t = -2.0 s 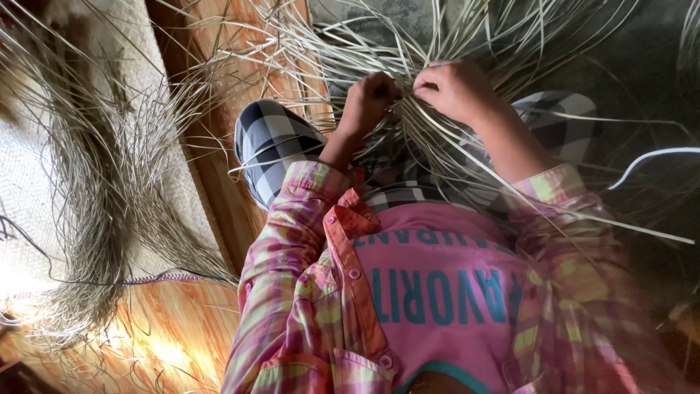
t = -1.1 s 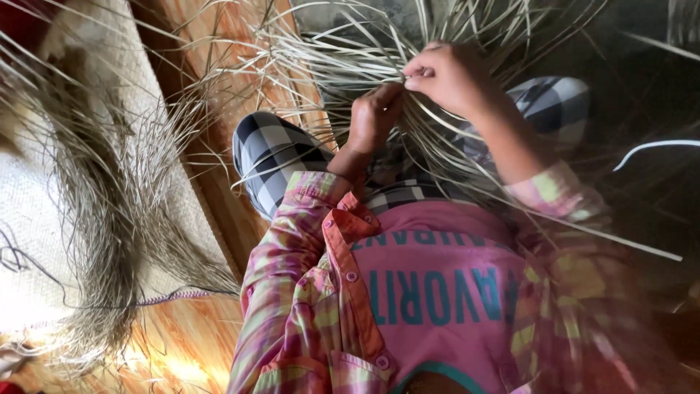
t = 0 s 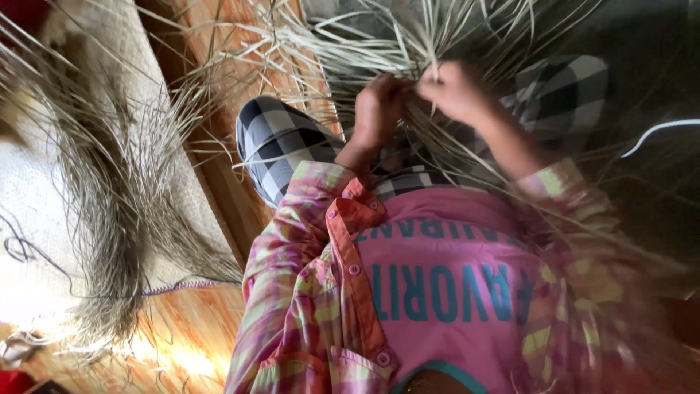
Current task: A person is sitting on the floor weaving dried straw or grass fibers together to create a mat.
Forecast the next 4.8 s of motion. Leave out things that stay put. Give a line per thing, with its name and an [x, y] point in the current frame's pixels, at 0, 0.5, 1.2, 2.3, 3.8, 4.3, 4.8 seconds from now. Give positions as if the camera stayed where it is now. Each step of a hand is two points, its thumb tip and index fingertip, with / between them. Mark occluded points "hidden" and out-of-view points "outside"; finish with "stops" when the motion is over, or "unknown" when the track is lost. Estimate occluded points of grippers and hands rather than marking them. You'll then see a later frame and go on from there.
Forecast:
right hand: [425, 88]/[424, 95] [417, 78]/[413, 79] [434, 103]/[440, 96] [414, 76]/[430, 90] [418, 65]/[426, 59] [425, 98]/[429, 96] [427, 81]/[440, 83]

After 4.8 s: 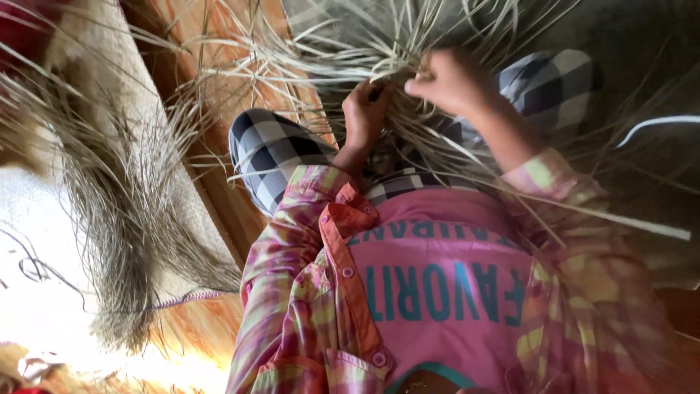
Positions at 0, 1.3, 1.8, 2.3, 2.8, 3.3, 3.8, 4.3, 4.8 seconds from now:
partly woven straw mat: [398, 79] [401, 77] [397, 81] [399, 83] [393, 79] [399, 69] [405, 61] [387, 96] [390, 101]
left hand: [389, 92]/[383, 83] [393, 98]/[390, 82] [390, 100]/[386, 86] [401, 102]/[393, 89] [387, 96]/[388, 85] [401, 89]/[390, 91] [407, 85]/[395, 87] outside [256, 38]/[229, 32]
right hand: [416, 84]/[429, 86] [408, 85]/[407, 79] [403, 91]/[406, 88] [398, 73]/[404, 76] [412, 86]/[422, 90] [408, 134]/[411, 130] [415, 142]/[410, 136] [437, 120]/[437, 125] outside

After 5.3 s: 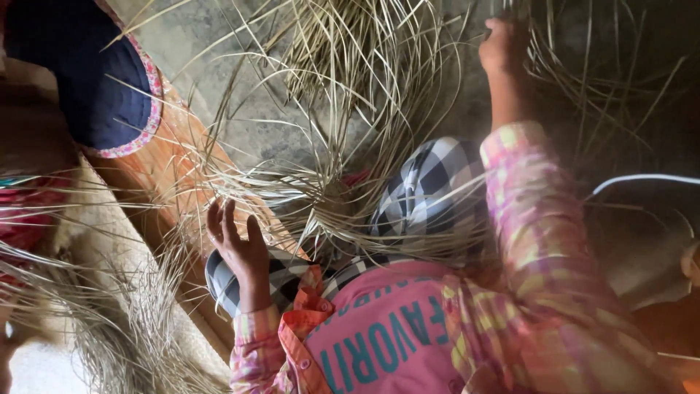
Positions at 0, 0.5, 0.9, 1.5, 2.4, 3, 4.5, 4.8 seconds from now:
partly woven straw mat: [330, 199] [317, 199] [319, 199] [319, 193] [313, 198] [311, 199] [326, 186] [324, 189]
single dried straw strand: [494, 27] [344, 206] [325, 208] [287, 210] [306, 214] [325, 210] hidden hidden
left hand: [252, 219]/[233, 201] [332, 225]/[339, 207] [314, 232]/[320, 219] [225, 241]/[231, 236] [302, 236]/[307, 225] [313, 232]/[317, 224] [157, 274]/[147, 278] [250, 214]/[246, 202]
right hand: [495, 38]/[487, 23] [345, 220]/[342, 219] [336, 212]/[330, 208] [346, 192]/[345, 189] [330, 206]/[314, 204] [351, 208]/[339, 205] [338, 173]/[337, 175] [332, 175]/[328, 173]

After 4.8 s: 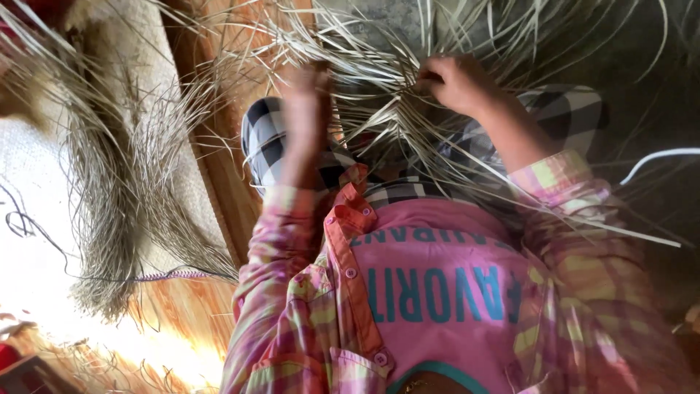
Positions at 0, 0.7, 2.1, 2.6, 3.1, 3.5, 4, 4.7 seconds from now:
left hand: [305, 85]/[307, 68] [399, 95]/[402, 86] [407, 101]/[410, 95] [408, 102]/[409, 95] [414, 112]/[413, 106] [415, 111]/[415, 103] [409, 104]/[406, 100] [415, 112]/[412, 102]
right hand: [423, 82]/[420, 77] [433, 80]/[426, 80] [426, 102]/[429, 105] [432, 89]/[435, 87] [426, 80]/[429, 77] [425, 93]/[428, 89] [420, 110]/[424, 107] [423, 88]/[428, 83]

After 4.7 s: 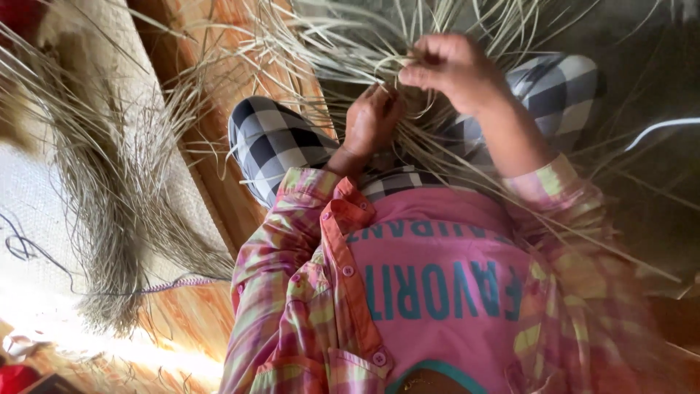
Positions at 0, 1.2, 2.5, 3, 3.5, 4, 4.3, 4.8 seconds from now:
partly woven straw mat: [400, 79] [395, 73] [403, 79] [394, 87] [380, 109] [393, 92] [403, 97] [426, 95]
single dried straw strand: hidden hidden hidden hidden hidden outside outside [484, 68]
left hand: [400, 104]/[396, 94] [392, 96]/[392, 81] [403, 100]/[393, 97] [384, 94]/[380, 77] outside [424, 150]/[428, 110] [432, 144]/[428, 110] [456, 97]/[488, 70]
right hand: [404, 79]/[409, 73] [411, 81]/[413, 87] [408, 92]/[426, 62] [406, 137]/[411, 137] [407, 134]/[417, 131] outside outside [495, 91]/[489, 80]

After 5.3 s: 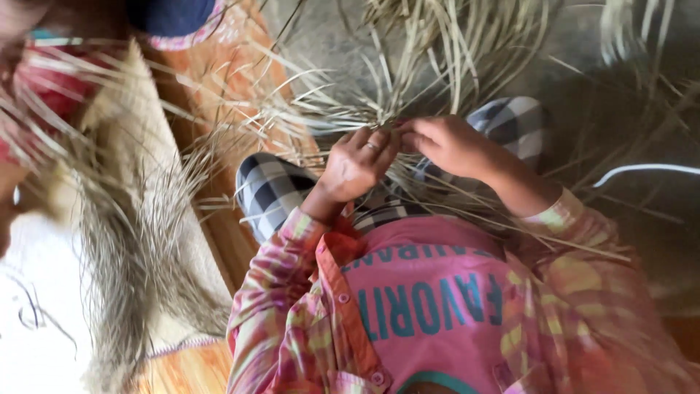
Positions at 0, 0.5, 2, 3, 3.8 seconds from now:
partly woven straw mat: [387, 127] [380, 134] [374, 117] [376, 129] [383, 134]
left hand: [392, 144]/[395, 138] [167, 143]/[173, 149] [367, 129]/[368, 118] [375, 137]/[374, 128] [377, 137]/[378, 131]
right hand: [408, 142]/[404, 137] [428, 128]/[429, 129] [395, 113]/[384, 116] [381, 130]/[383, 127] [394, 143]/[401, 146]

